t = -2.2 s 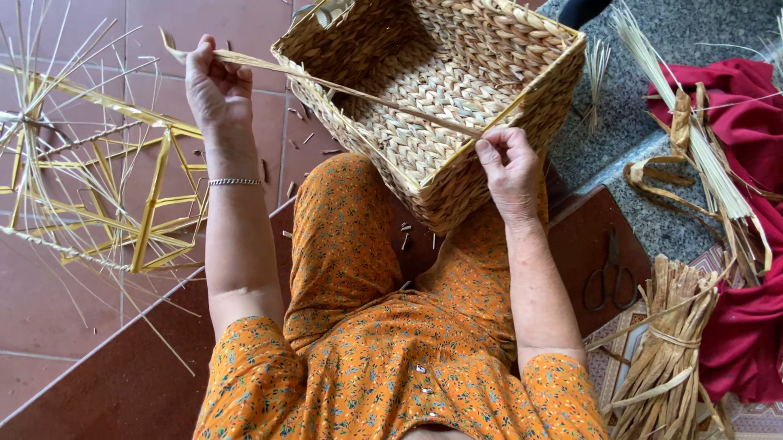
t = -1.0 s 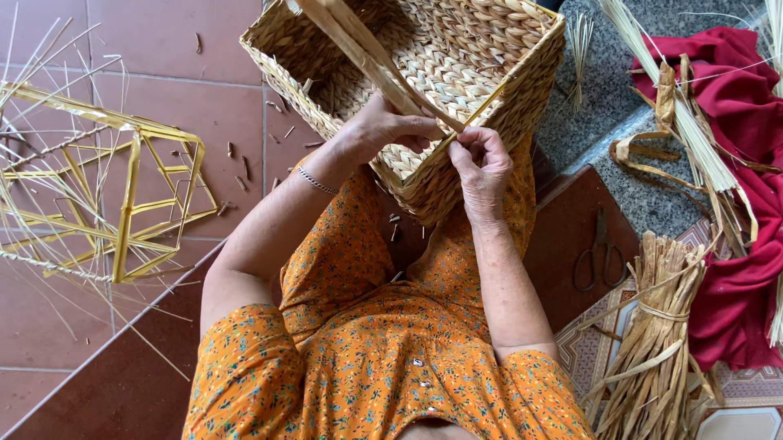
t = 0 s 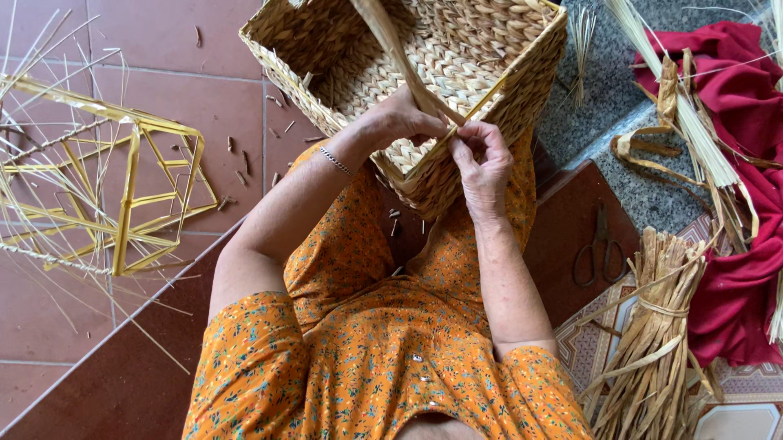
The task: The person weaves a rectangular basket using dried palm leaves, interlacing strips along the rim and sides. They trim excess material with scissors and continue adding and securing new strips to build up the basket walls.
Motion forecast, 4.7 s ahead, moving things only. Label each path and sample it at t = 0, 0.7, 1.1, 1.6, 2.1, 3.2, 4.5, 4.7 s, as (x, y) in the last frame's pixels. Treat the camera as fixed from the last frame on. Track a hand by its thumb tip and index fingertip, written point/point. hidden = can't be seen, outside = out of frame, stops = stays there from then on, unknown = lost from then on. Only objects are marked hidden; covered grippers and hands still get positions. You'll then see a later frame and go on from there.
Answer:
long dried palm leaf strip: (391, 46) (378, 47) (409, 76) (494, 233) (488, 227) (428, 197) hidden hidden
left hand: (445, 133)/(445, 123) (443, 127)/(448, 117) (454, 121)/(451, 118) (445, 123)/(448, 114) (446, 114)/(442, 119) (442, 128)/(431, 129) unknown
right hand: (452, 140)/(460, 134) (450, 140)/(458, 132) (479, 173)/(484, 179) (558, 334)/(553, 334) (521, 233)/(525, 221) (463, 185)/(448, 186) (455, 137)/(472, 127) (454, 137)/(470, 128)

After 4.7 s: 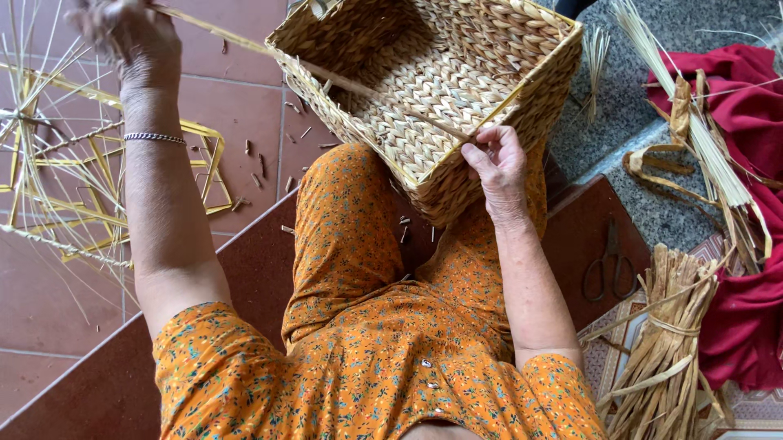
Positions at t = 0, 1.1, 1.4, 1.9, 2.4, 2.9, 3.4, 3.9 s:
long dried palm leaf strip: hidden (409, 53) (407, 53) (389, 50) (455, 141) (505, 247) (466, 174) (461, 205)
right hand: (467, 148)/(483, 140) (464, 148)/(479, 143) (463, 149)/(472, 142) (459, 150)/(470, 145) (523, 199)/(524, 201) (560, 350)/(565, 347) (477, 195)/(476, 201) (456, 237)/(465, 242)

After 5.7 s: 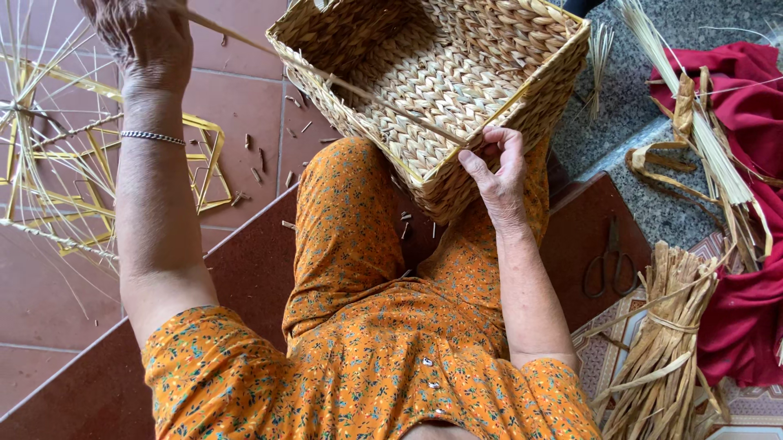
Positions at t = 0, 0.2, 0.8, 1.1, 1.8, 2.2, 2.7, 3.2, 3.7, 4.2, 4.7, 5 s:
long dried palm leaf strip: hidden (324, 69) (344, 53) (348, 46) (336, 53) (356, 51) (521, 233) (502, 245) (467, 179) (474, 211) (430, 96) (390, 92)
right hand: (462, 154)/(487, 135) (460, 154)/(485, 135) (457, 153)/(485, 134) (455, 155)/(484, 136) (451, 158)/(464, 148) (468, 160)/(471, 164) (596, 309)/(595, 308) (561, 336)/(566, 327) (473, 204)/(482, 206) (490, 258)/(485, 261) (454, 147)/(483, 125) (462, 140)/(483, 130)

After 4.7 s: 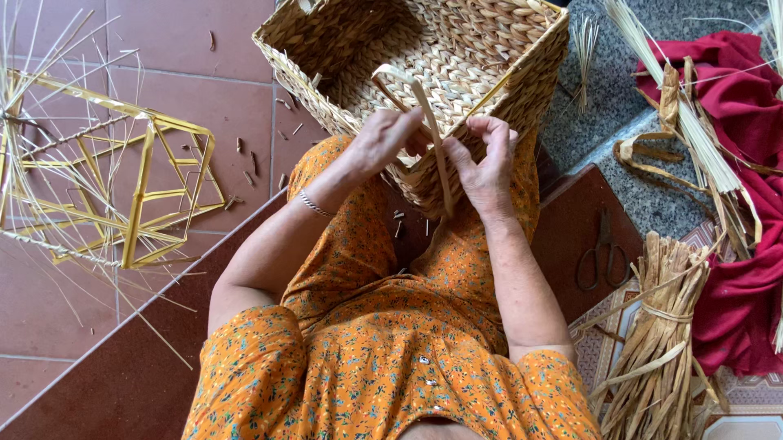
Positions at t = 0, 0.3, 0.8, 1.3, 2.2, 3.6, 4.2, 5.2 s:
long dried palm leaf strip: (418, 95) (378, 93) (322, 81) (316, 69) (395, 63) (406, 55) (495, 241) (448, 200)
left hand: (417, 112)/(422, 141) (322, 42)/(339, 58) outside outside (432, 147)/(431, 134) (439, 142)/(439, 138) (436, 149)/(442, 139) (431, 161)/(431, 148)
right hand: (443, 145)/(472, 123) (452, 138)/(473, 127) (440, 160)/(474, 132) (441, 162)/(457, 157) (437, 163)/(448, 156) (445, 166)/(451, 158) (551, 327)/(552, 327) (449, 228)/(455, 240)

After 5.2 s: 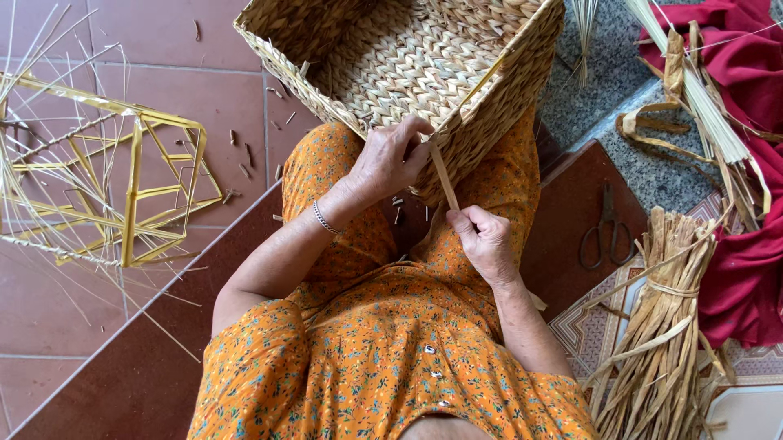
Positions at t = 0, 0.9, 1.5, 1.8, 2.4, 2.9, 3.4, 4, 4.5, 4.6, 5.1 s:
long dried palm leaf strip: (447, 183) (381, 147) (321, 81) (306, 80) (334, 44) (360, 62) (375, 41) (357, 37) (356, 55) (385, 90) (494, 233)
left hand: (427, 144)/(426, 131) (380, 88)/(383, 98) (189, 6)/outside (203, 56)/(186, 29) (390, 122)/(387, 113) (417, 136)/(408, 117) (425, 139)/(421, 122) (426, 125)/(425, 126) (419, 115)/(423, 121) (415, 108)/(419, 121) (428, 145)/(427, 132)
right hand: (448, 212)/(455, 224) (434, 126)/(464, 107) (431, 151)/(462, 119) (430, 149)/(462, 118) (434, 151)/(465, 122) (432, 150)/(455, 134) (428, 153)/(440, 140) (447, 143)/(449, 149) (449, 159)/(449, 160) (477, 185)/(476, 186) (563, 318)/(560, 316)

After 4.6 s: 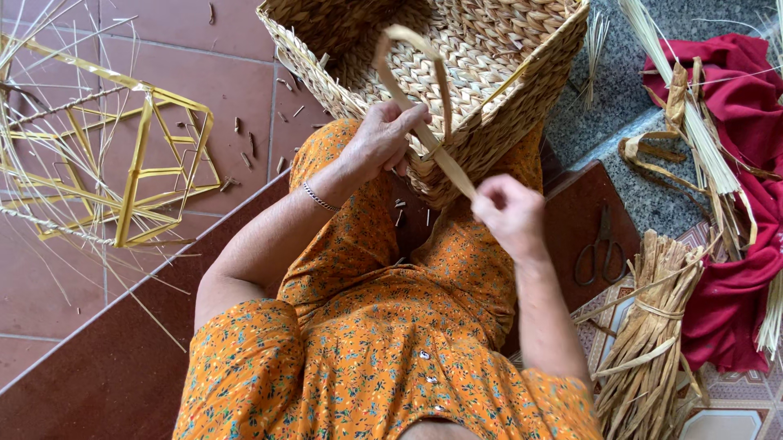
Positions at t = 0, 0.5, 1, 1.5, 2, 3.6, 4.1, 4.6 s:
long dried palm leaf strip: (398, 92) (488, 243) (473, 222) (451, 194) (447, 192) (321, 90) (320, 84) (337, 98)
left hand: (426, 112)/(428, 126) (436, 150)/(436, 138) (430, 160)/(425, 158) (431, 164)/(425, 162) (428, 162)/(431, 148) outside outside (409, 116)/(403, 115)
right hand: (479, 194)/(478, 195) (549, 332)/(546, 330) (494, 229)/(494, 213) (451, 213)/(462, 228) (448, 218)/(453, 237) (440, 165)/(485, 108) (435, 160)/(464, 141) (423, 176)/(438, 147)

